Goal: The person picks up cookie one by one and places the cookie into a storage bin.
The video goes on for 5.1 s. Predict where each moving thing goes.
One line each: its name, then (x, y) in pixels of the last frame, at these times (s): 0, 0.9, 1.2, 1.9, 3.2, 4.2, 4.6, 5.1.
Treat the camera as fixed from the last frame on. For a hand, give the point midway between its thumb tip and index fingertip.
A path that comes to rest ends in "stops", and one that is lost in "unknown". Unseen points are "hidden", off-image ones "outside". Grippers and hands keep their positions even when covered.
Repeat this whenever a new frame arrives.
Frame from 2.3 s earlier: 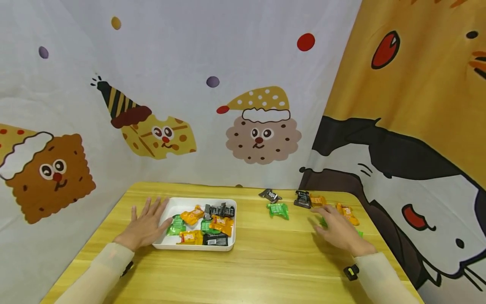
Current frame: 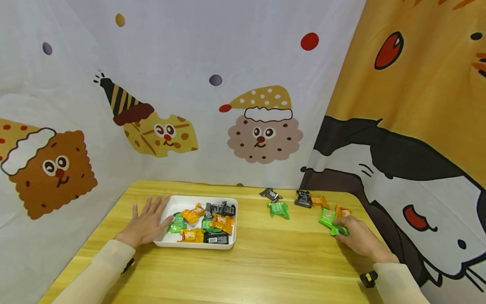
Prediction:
long light green cookie packet: (339, 230) (320, 227) (311, 227) (286, 225) (236, 222) (213, 236) (215, 237) (218, 237)
right hand: (337, 231) (317, 229) (307, 229) (283, 227) (232, 225) (208, 236) (212, 235) (229, 226)

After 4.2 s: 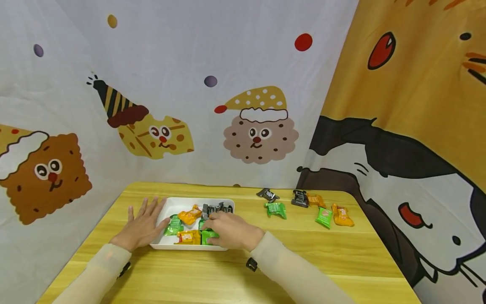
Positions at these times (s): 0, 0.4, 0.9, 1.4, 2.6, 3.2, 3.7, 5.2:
black cookie packet: (267, 195) (267, 195) (267, 195) (267, 195) (264, 196) (262, 198) (261, 200) (247, 198)
right hand: (205, 238) (209, 237) (226, 227) (247, 212) (263, 195) (263, 200) (262, 203) (247, 200)

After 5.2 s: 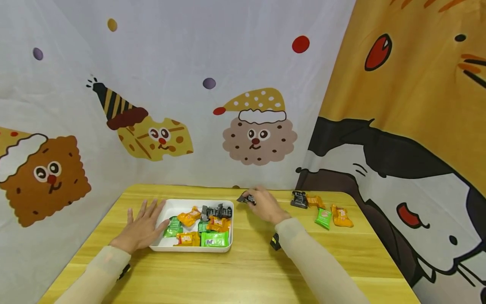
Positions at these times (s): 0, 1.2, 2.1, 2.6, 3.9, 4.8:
black cookie packet: (246, 199) (206, 204) (179, 223) (167, 237) stops
right hand: (246, 201) (207, 208) (180, 226) (169, 237) (228, 227) (274, 222)

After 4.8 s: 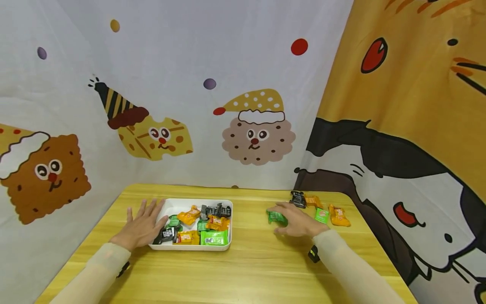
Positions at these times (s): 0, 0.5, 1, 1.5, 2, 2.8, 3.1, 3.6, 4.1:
dark green cookie packet: (276, 218) (277, 218) (277, 218) (275, 218) (272, 219) (256, 216) (250, 212) (236, 211) (223, 211)
right hand: (273, 221) (275, 218) (275, 219) (273, 220) (271, 221) (255, 217) (249, 214) (235, 213) (222, 214)

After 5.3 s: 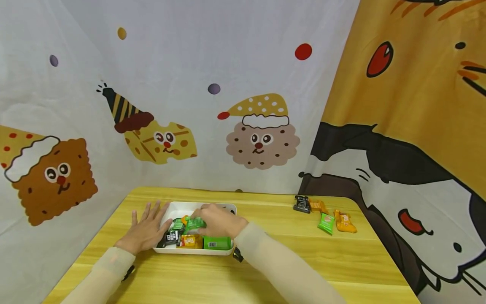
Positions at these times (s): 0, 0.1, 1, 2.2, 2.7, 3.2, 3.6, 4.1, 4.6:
right hand: (193, 227) (190, 228) (186, 229) (205, 226) (220, 220) (245, 214) (268, 210) (291, 205) (299, 205)

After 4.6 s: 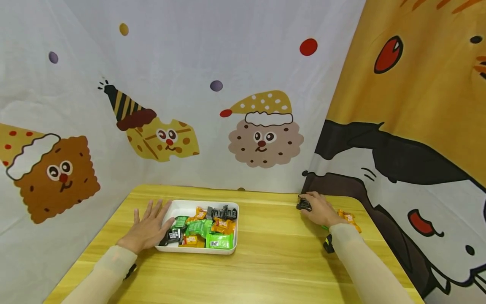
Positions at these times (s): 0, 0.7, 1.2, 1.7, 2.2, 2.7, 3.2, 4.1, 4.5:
black cookie packet: (304, 204) (300, 205) (297, 211) (295, 215) (291, 216) (285, 216) (272, 213) (241, 206) (227, 203)
right hand: (302, 204) (302, 206) (300, 211) (297, 213) (293, 216) (286, 214) (273, 211) (243, 204) (228, 202)

